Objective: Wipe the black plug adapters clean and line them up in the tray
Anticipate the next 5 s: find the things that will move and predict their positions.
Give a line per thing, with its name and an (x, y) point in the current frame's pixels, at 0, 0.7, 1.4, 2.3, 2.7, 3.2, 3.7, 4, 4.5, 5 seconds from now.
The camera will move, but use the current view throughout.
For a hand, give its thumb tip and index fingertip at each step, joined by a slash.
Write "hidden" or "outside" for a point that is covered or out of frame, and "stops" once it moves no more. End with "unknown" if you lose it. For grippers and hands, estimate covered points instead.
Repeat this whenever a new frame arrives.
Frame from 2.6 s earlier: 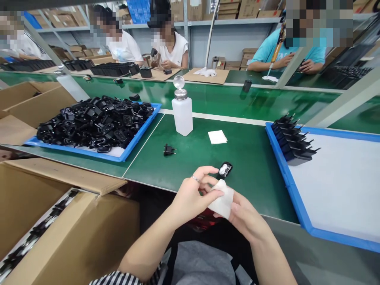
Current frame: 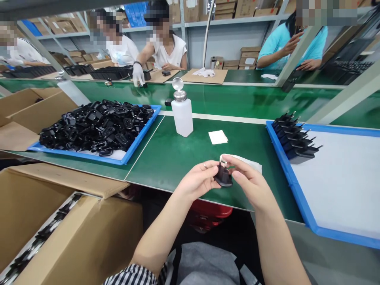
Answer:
black adapter housing: (224, 180) (221, 179) (221, 177) (223, 178) (222, 177) (224, 177) (308, 170) (304, 162) stops
black two-pin plug cap: (223, 170) (222, 175) (222, 173) (224, 174) (223, 174) (225, 173) (335, 174) (320, 160) (319, 161) (319, 163)
black adapter housing: (168, 103) (168, 103) (168, 103) (168, 103) (168, 103) (168, 103) (168, 103) (168, 103) (276, 87) (298, 91)
left hand: (221, 167)/(222, 166) (220, 186)/(221, 168) (220, 180)/(221, 169) (218, 185)/(217, 177) (220, 184)/(221, 175) (218, 181)/(219, 178) (221, 145)/(218, 139) (236, 111)/(230, 107) (251, 107)/(245, 106) (261, 115)/(257, 112)
right hand: (230, 170)/(221, 156) (225, 177)/(225, 172) (226, 179)/(224, 169) (227, 182)/(226, 177) (226, 181)/(225, 175) (224, 181)/(223, 176) (318, 175)/(317, 167) (317, 162)/(323, 164) (316, 166)/(323, 173) (316, 167)/(324, 173)

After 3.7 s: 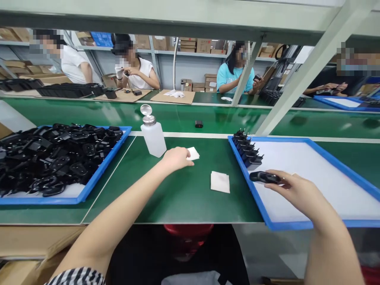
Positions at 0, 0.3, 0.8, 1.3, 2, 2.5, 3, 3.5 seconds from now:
black adapter housing: (258, 177) (256, 170) stops
black two-pin plug cap: (273, 178) (265, 168) stops
white wiping cloth: (220, 182) (220, 182) (220, 182) (220, 182) (220, 182) (219, 181) (223, 176) (181, 194)
black adapter housing: (199, 124) (199, 124) (214, 122) (224, 128) (217, 132) (188, 188) (187, 193) (180, 201)
left hand: (193, 164)/(190, 158) (203, 130)/(199, 127) (216, 126)/(211, 125) (224, 132)/(221, 129) (215, 138)/(220, 127) (177, 202)/(198, 186) (187, 202)/(183, 188) (184, 199)/(185, 194)
right hand: (263, 181)/(263, 173) (263, 169)/(268, 169) (264, 172)/(269, 177) (264, 173)/(269, 177) (274, 170)/(275, 174) (222, 180)/(226, 172) (224, 173)/(228, 175) (184, 198)/(181, 182)

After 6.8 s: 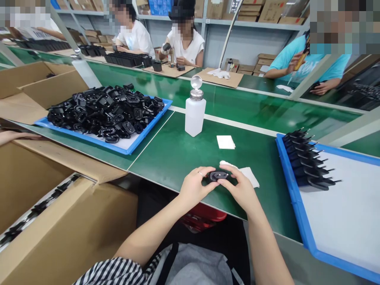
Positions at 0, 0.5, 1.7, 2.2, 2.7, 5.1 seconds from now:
white wiping cloth: (250, 177) (250, 177) (250, 177) (249, 180) (233, 143) hidden
black adapter housing: (218, 178) (219, 180) (315, 197) (319, 193) stops
black two-pin plug cap: (219, 175) (220, 175) (339, 203) (333, 195) stops
left hand: (217, 182)/(216, 170) (215, 182)/(213, 177) (201, 162)/(199, 153) (245, 176)/(240, 171) (233, 142)/(230, 132) unknown
right hand: (220, 178)/(218, 167) (220, 181)/(222, 177) (322, 203)/(328, 193) (335, 197)/(348, 184) (231, 139)/(228, 143) unknown

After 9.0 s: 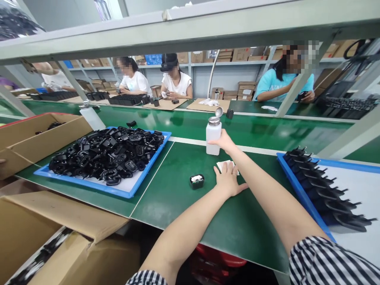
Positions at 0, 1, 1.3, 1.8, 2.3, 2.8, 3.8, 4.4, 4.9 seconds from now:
white wiping cloth: (226, 165) (227, 164) (238, 166) (229, 161) (240, 164) (238, 160) (231, 170) (246, 163) (245, 162)
white folded cloth: (226, 166) (227, 165) (238, 167) (229, 162) (240, 165) (238, 161) (232, 171) (246, 163) (245, 162)
white dispenser bottle with metal lid: (236, 150) (209, 137) stops
black adapter housing: (197, 181) (197, 181) (197, 181) (197, 181) (197, 181) (197, 183) (223, 174) stops
black adapter housing: (131, 123) (131, 123) (131, 123) (131, 123) (131, 123) (131, 123) (131, 123) (131, 123) (199, 121)
left hand: (250, 182)/(237, 166) (230, 160)/(227, 156) (237, 170)/(240, 164) (226, 154)/(230, 151) (235, 164)/(235, 160) (202, 185)/(197, 171) (230, 180)/(222, 175) (197, 151)/(195, 149) (197, 127)/(194, 122)

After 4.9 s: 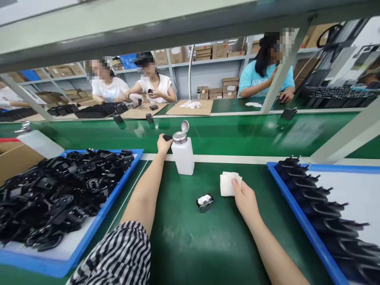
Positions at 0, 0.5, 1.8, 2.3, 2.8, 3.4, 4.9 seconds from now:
white wiping cloth: (230, 184) (232, 181) (232, 189) (230, 191) (232, 195) stops
white folded cloth: (230, 184) (232, 182) (232, 190) (230, 192) (232, 196) stops
black adapter housing: (167, 138) (167, 241) (184, 217) (184, 217) (184, 217) (188, 230) (198, 236)
black two-pin plug cap: hidden hidden hidden (81, 208) (184, 221) (197, 220) (196, 235)
left hand: (173, 140)/(168, 134) (182, 232)/(185, 186) (80, 202)/(94, 189) (83, 206)/(86, 204) (173, 222)/(177, 219) (194, 257)/(182, 221) (189, 258)/(185, 240)
right hand: (233, 179)/(230, 187) (233, 183)/(229, 184) (224, 195)/(239, 175) (218, 201)/(221, 184) (184, 226)/(182, 212) (193, 224)/(195, 216) (193, 244)/(198, 236)

